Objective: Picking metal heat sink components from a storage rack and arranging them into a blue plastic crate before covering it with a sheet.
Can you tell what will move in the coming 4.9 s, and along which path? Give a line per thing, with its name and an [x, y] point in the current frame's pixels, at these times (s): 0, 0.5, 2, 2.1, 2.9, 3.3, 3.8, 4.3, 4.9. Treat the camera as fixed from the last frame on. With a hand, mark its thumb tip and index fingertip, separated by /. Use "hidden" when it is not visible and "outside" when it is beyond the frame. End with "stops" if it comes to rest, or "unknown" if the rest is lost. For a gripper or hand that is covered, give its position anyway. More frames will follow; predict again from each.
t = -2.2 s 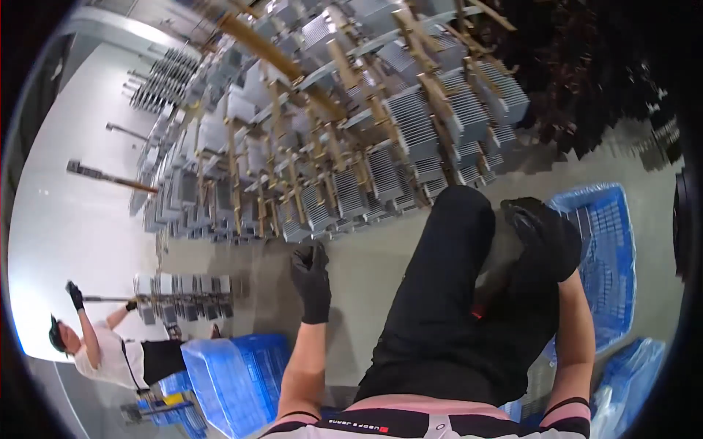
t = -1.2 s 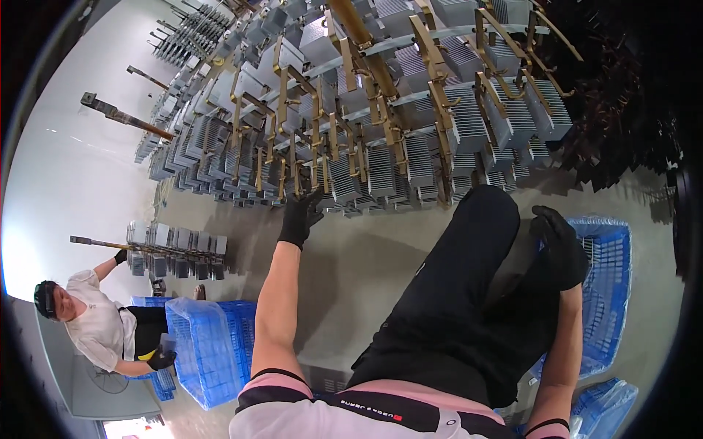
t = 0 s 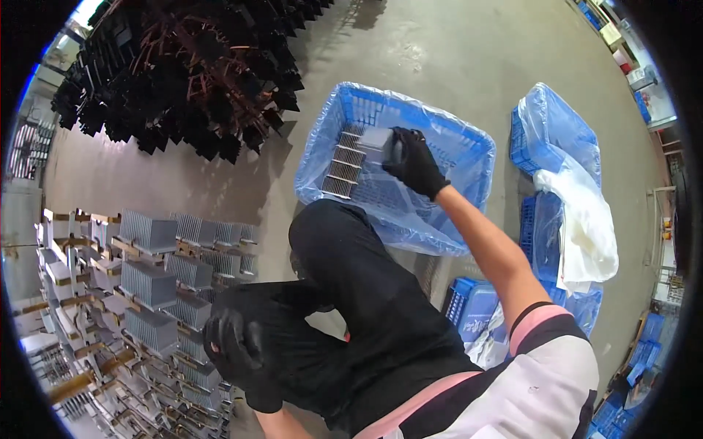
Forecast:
silver finned heat sink: [377, 144] [356, 138] stops
silver finned heat sink: [152, 329] [152, 329] [151, 301] [147, 281] [155, 304] [160, 304] [222, 359] [375, 142] [382, 149]
left hand: [259, 326]/[231, 314] [251, 322]/[239, 310] [163, 313]/[160, 317] [163, 302]/[159, 306] [184, 367]/[181, 351] [201, 364]/[198, 346] [214, 360]/[198, 339] [234, 314]/[205, 302] [249, 310]/[224, 299]
right hand: [388, 162]/[394, 131] [390, 143]/[384, 131] [173, 289]/[168, 282] [171, 275]/[168, 269] [164, 310]/[166, 284] [167, 305]/[163, 280] [251, 372]/[206, 314] [384, 153]/[387, 122] [382, 159]/[377, 147]

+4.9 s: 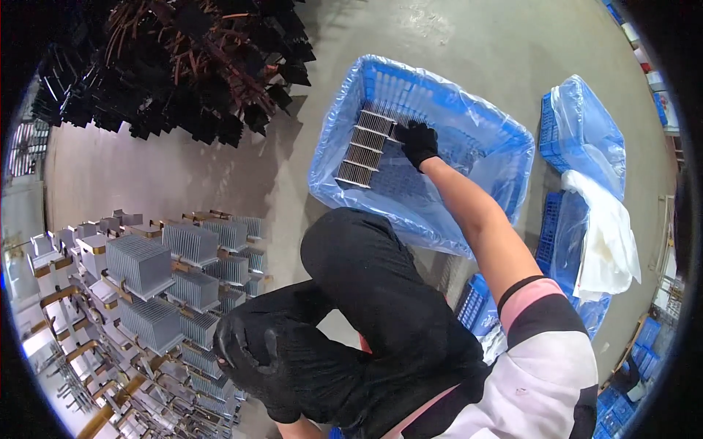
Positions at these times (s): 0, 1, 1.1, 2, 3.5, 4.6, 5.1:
silver finned heat sink: [149, 320] [142, 304] [144, 285] [192, 363] [407, 142] hidden hidden
silver finned heat sink: [139, 263] [139, 263] [139, 263] [139, 263] [139, 263] [132, 230] [140, 228]
left hand: [263, 333]/[233, 324] [158, 326]/[154, 324] [161, 314]/[159, 313] [212, 379]/[185, 365] [257, 322]/[232, 314] [161, 240]/[155, 231] [144, 225]/[137, 228]
right hand: [405, 140]/[399, 126] [165, 297]/[161, 282] [167, 273]/[160, 260] [208, 361]/[192, 331] [403, 152]/[396, 139] [177, 204]/[144, 199] [169, 222]/[147, 219]

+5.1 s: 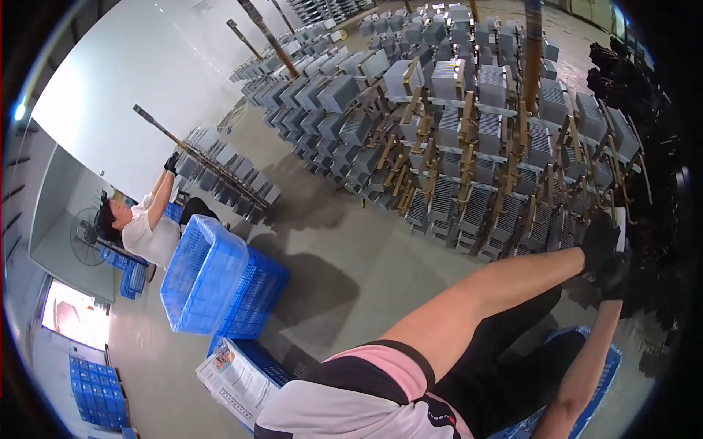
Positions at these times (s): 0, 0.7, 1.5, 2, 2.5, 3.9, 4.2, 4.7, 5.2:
silver finned heat sink: [617, 230] [606, 356] [549, 398] [547, 399] hidden hidden hidden hidden hidden
silver finned heat sink: hidden hidden hidden hidden [515, 215] [475, 203] [472, 206] [478, 249] [622, 366]
left hand: [613, 228]/[610, 217] [610, 354]/[615, 340] [568, 299]/[574, 286] [574, 301]/[579, 288] [510, 233]/[498, 235] [467, 199]/[467, 197] [465, 201]/[465, 196] [470, 256]/[458, 231] [570, 359]/[596, 319]
right hand: [612, 254]/[619, 238] [601, 369]/[625, 357] [540, 395]/[555, 393] [541, 398]/[550, 394] [612, 343]/[622, 336] [587, 314]/[590, 307] [587, 315]/[588, 308] [570, 327]/[580, 313] [600, 376]/[621, 383]

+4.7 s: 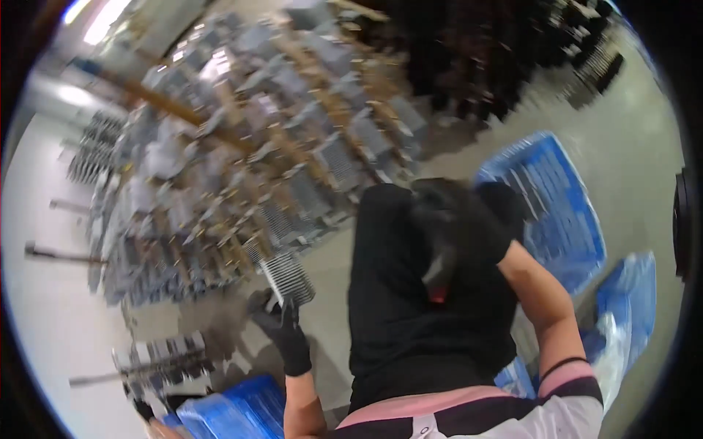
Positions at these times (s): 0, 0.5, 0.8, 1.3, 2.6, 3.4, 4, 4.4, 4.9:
silver finned heat sink: [287, 280] [517, 156] [513, 207] [493, 218] hidden hidden hidden [497, 222] [497, 222]
silver finned heat sink: [309, 194] hidden hidden hidden [279, 222] [282, 233] [416, 213] [562, 193] [545, 219]
left hand: [285, 299]/[261, 293] [461, 243]/[430, 193] [385, 206]/[362, 180] [381, 203]/[362, 178] [283, 229]/[281, 234] [275, 227]/[273, 237] [398, 265]/[368, 247] [399, 208]/[384, 179] [385, 206]/[365, 184]
right hand: [423, 218]/[418, 193] [517, 191]/[546, 156] [512, 217]/[519, 195] [490, 217]/[492, 207] [439, 194]/[431, 184] [440, 193]/[432, 183] [415, 273]/[441, 185] [548, 207]/[567, 193] [544, 222]/[546, 211]

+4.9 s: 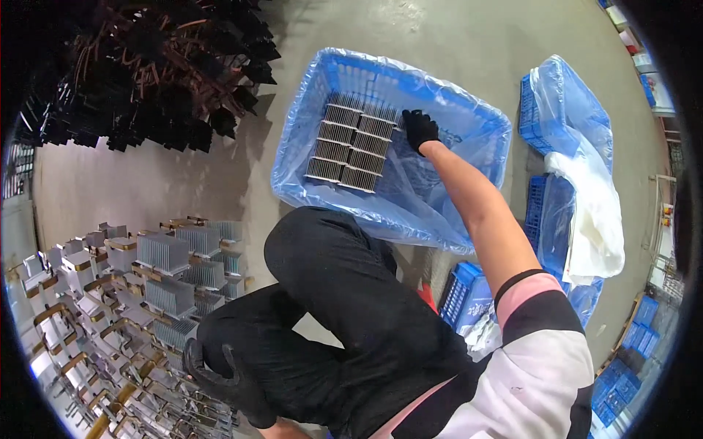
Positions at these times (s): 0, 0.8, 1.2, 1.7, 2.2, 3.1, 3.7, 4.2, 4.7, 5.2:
silver finned heat sink: [187, 365] [187, 365] [187, 365] [187, 365] [183, 349] [182, 364] [197, 370] outside [397, 139] [408, 139]
left hand: [222, 348]/[196, 345] [222, 345]/[198, 344] [214, 371]/[207, 372] [217, 370]/[214, 370] [197, 335]/[193, 334] [184, 342]/[183, 347] [215, 341]/[200, 351] [267, 416]/[231, 420] [228, 351]/[192, 355] [220, 344]/[192, 344]
right hand: [412, 126]/[405, 113] [409, 131]/[403, 117] [332, 148]/[319, 133] [252, 319]/[234, 308] [262, 298]/[241, 293] [249, 297]/[231, 292] [247, 312]/[229, 312] [263, 430]/[215, 393] [405, 150]/[411, 122] [404, 138]/[400, 121]

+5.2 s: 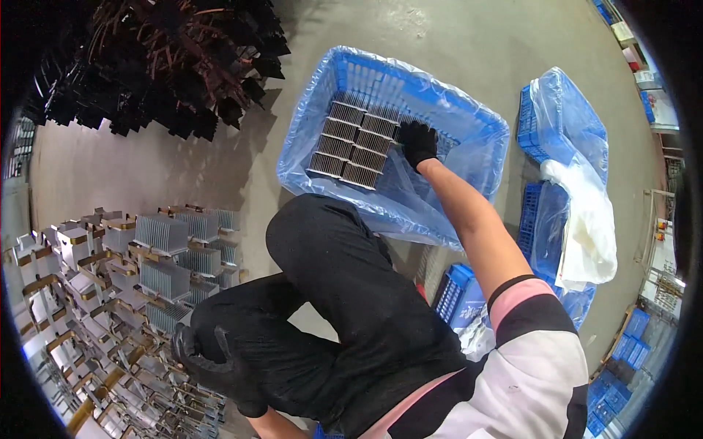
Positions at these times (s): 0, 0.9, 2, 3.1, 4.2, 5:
silver finned heat sink: [165, 323] [165, 323] [168, 301] [177, 359] [404, 159] [396, 159]
left hand: [213, 331]/[185, 329] [215, 365]/[216, 364] [190, 308]/[178, 302] [223, 347]/[219, 351] [208, 322]/[176, 313] [201, 320]/[181, 316]
right hand: [402, 140]/[399, 123] [344, 126]/[337, 98] [234, 271]/[221, 256] [213, 357]/[178, 326] [410, 170]/[407, 145] [398, 153]/[398, 145]

